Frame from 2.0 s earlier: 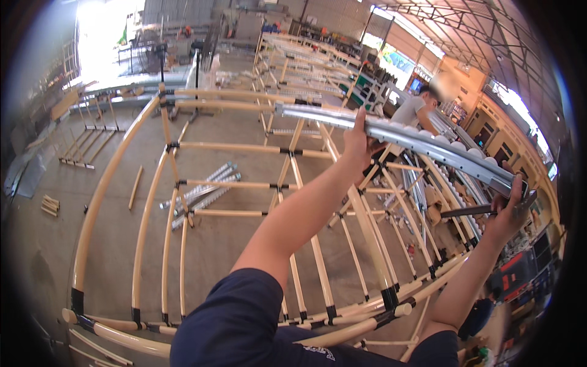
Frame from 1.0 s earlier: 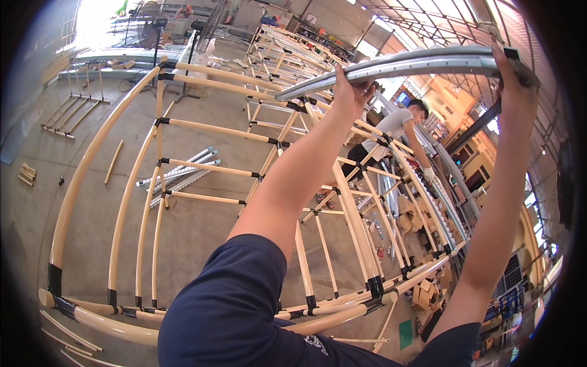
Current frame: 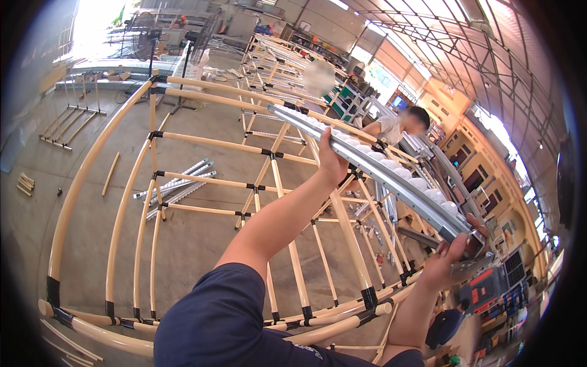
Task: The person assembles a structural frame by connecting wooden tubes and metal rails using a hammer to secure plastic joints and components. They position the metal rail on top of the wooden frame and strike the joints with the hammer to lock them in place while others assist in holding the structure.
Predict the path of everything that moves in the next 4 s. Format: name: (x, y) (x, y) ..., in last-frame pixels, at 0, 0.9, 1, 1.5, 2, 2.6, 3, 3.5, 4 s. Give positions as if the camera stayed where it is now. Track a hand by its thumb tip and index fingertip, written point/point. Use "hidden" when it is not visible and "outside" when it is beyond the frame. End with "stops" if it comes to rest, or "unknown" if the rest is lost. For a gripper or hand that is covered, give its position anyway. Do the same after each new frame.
metal roller track with white rollers: (358, 154) (347, 100) (345, 98) (284, 164) (219, 233) (225, 267) (227, 273) (224, 279) (225, 280)
dark-handled steel hammer: (431, 242) (378, 221) (365, 222) (352, 239) (351, 238) (358, 241) stops
left hand: (326, 129)/(344, 129) (311, 102)/(328, 105) (313, 109)/(329, 113) (273, 174)/(281, 182) (220, 234)/(227, 234) (225, 260)/(229, 262) (227, 260)/(232, 266) (224, 267)/(229, 272) (228, 269)/(232, 275)
right hand: (463, 234)/(481, 222) (365, 215)/(367, 211) (354, 222)/(355, 218) (331, 247)/(328, 237) stops

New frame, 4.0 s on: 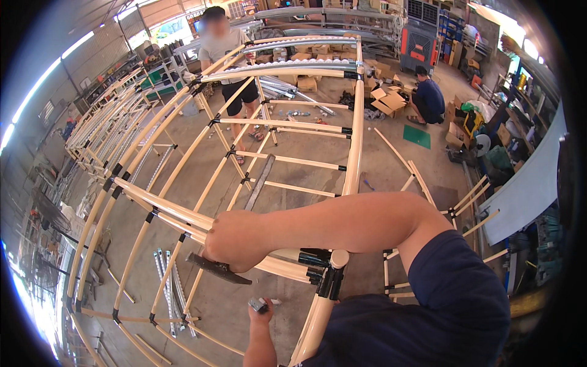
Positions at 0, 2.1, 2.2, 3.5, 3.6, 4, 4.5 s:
metal roller track with white rollers: (260, 306) (274, 323) (274, 323) (285, 322) (288, 322) (290, 322) (281, 316)
left hand: (251, 298)/(258, 298) (269, 315)/(278, 316) (269, 315)/(278, 316) (281, 314)/(285, 315) (284, 315)/(288, 315) (286, 313)/(292, 315) (271, 308)/(280, 308)

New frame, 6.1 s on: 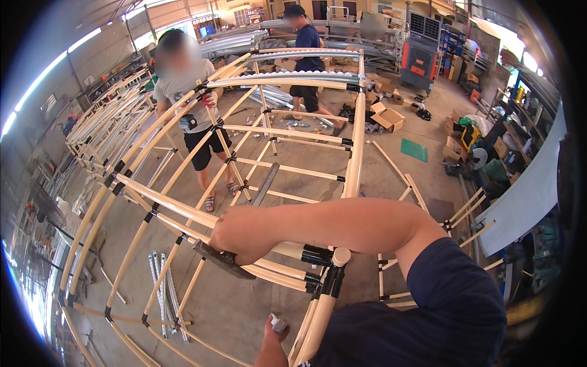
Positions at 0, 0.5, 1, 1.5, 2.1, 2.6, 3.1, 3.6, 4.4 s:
dark-handled steel hammer: (252, 209) (257, 207) (255, 208) (252, 209) (254, 208) (255, 208) (254, 208) (247, 218) (162, 146)
right hand: (242, 256)/(231, 249) (244, 254)/(235, 247) (242, 254)/(233, 248) (240, 256)/(231, 250) (242, 258)/(233, 249) (242, 258)/(234, 249) (243, 255)/(233, 248) (244, 253)/(238, 247) (156, 158)/(151, 147)

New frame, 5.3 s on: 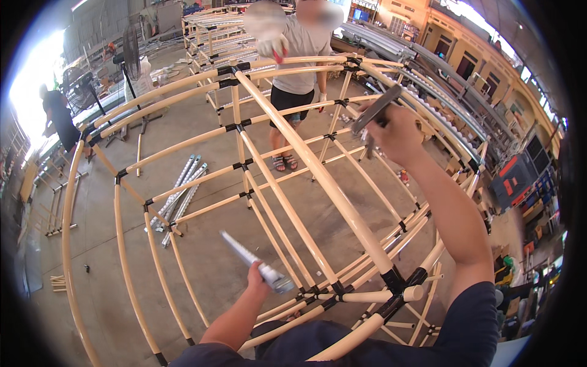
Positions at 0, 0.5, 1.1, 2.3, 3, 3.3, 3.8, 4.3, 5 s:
metal roller track with white rollers: (257, 264) (206, 111) (226, 52) (409, 121) stops
dark-handled steel hammer: (374, 121) (412, 123) (417, 119) (440, 142) stops
left hand: (261, 262)/(263, 263) (218, 103)/(224, 97) (240, 19)/(249, 43) (416, 324)/(424, 315) stops
right hand: (368, 122)/(367, 116) (409, 109)/(409, 111) (412, 110)/(414, 118) (448, 114)/(443, 120) (453, 110)/(448, 120) (451, 111)/(447, 123) (449, 111)/(446, 126) (449, 112)/(445, 122) (445, 113)/(441, 121)

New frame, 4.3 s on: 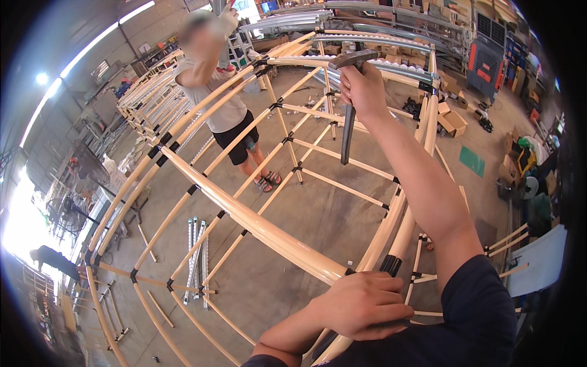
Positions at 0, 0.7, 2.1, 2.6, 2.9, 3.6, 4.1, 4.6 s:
dark-handled steel hammer: (351, 101) (351, 102) (338, 112) (324, 98) (432, 104) (486, 100) (453, 95) (458, 77)
left hand: (401, 322)/(409, 309) (400, 321)/(411, 309) (399, 323)/(410, 309) (401, 319)/(418, 292) (400, 308)/(410, 287) (406, 301)/(413, 285) (428, 127)/(403, 97) (429, 126)/(409, 94)
right hand: (341, 61)/(345, 75) (339, 65)/(342, 75) (317, 80)/(314, 86) (303, 101)/(297, 79) (390, 56)/(406, 68) (489, 78)/(488, 91) (460, 100)/(451, 89) (463, 80)/(454, 71)

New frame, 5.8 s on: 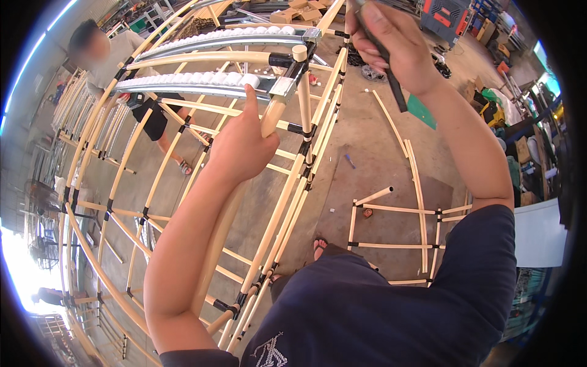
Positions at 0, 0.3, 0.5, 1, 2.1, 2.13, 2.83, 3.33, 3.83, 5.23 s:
dark-handled steel hammer: (378, 46) (335, 50) (366, 48) (329, 41) (382, 29) (380, 36) (350, 50) (342, 75) (365, 165) outside
left hand: (270, 137)/(242, 90) (272, 137)/(243, 91) (272, 137)/(244, 91) (271, 135)/(243, 91) (276, 136)/(246, 92) (277, 136)/(247, 92) (279, 136)/(249, 93) (279, 136)/(249, 92) (279, 135)/(248, 90) (284, 153)/(263, 98)
right hand: (363, 13)/(351, 41) (341, 54)/(354, 63) (366, 23)/(357, 56) (337, 46)/(351, 61) (395, 8)/(371, 27) (380, 25)/(369, 41) (352, 59)/(362, 73) (350, 89)/(355, 91) (364, 170)/(355, 170) (358, 6)/(351, 8)

